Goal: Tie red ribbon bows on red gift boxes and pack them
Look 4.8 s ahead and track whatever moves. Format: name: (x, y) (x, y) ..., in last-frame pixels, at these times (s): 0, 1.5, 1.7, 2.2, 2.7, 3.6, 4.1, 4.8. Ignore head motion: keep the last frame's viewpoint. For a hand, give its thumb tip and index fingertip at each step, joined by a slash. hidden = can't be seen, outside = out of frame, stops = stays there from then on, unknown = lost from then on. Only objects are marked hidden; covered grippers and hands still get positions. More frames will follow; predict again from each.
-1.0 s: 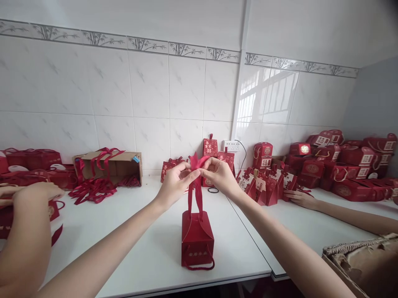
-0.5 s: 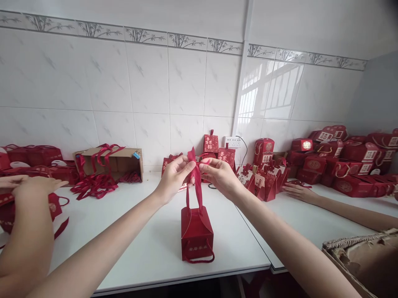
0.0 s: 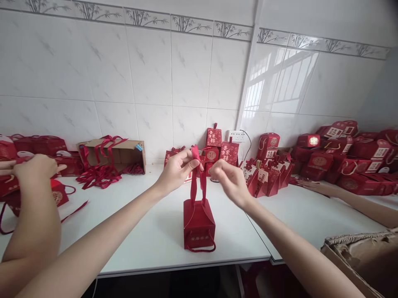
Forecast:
red gift box with petal flaps and cord handle: (199, 225) (200, 226) (201, 225) (208, 228) (207, 235) (208, 244) (209, 238) (207, 237)
red satin ribbon: (198, 170) (204, 190) (204, 203) (210, 213) (208, 222) (207, 236) (208, 231) (202, 216)
left hand: (203, 161)/(199, 164) (170, 182)/(166, 188) (162, 191)/(157, 196) (165, 206)/(161, 196) (194, 224)/(187, 236) (187, 230)/(178, 243) (189, 229)/(178, 240) (195, 222)/(195, 224)
right hand: (209, 171)/(213, 180) (241, 183)/(246, 182) (256, 198)/(262, 192) (247, 221)/(250, 214) (216, 223)/(224, 226) (225, 227)/(233, 238) (226, 220)/(233, 232) (206, 210)/(203, 215)

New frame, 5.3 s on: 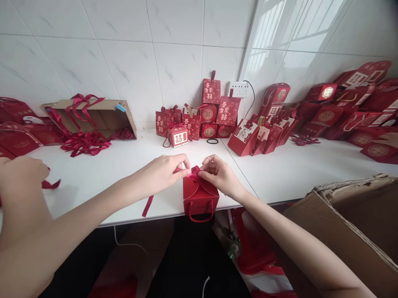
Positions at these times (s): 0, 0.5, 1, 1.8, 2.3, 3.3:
left hand: (192, 171)/(187, 175) (186, 178)/(182, 179) (200, 165)/(199, 174) (197, 173)/(196, 174) (199, 178)/(199, 181) (195, 171)/(201, 180)
right hand: (198, 173)/(203, 167) (198, 173)/(198, 167) (199, 174)/(196, 177) (198, 175)/(211, 175) (200, 175)/(208, 178) (203, 181)/(201, 180)

